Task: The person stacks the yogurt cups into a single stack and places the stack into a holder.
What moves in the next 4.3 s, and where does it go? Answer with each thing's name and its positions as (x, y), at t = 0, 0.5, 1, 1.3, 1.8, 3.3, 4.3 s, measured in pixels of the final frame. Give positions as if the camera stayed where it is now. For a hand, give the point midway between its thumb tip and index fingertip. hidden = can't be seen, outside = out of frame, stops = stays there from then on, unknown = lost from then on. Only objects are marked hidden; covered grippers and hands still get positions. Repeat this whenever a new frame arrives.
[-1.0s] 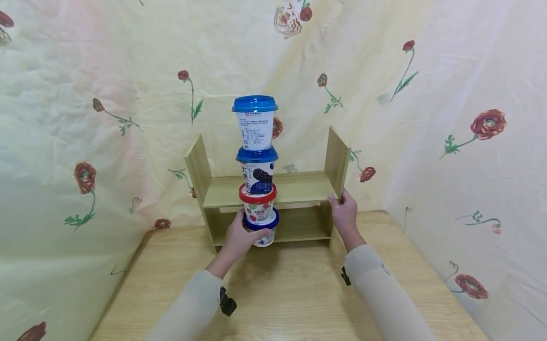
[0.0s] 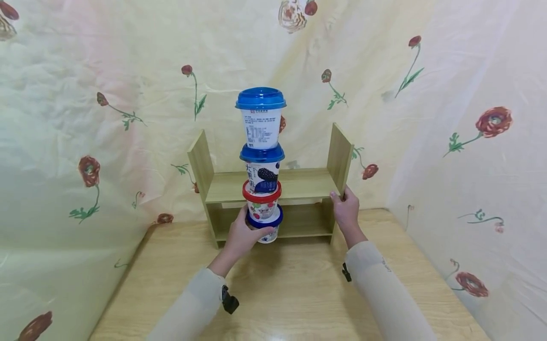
stack of four yogurt cups: (262, 166) (263, 156) (264, 141) (264, 137) (266, 129) (269, 118) (268, 113)
left hand: (273, 213) (273, 206) (275, 195) (275, 190) (277, 184) (279, 167) (278, 159)

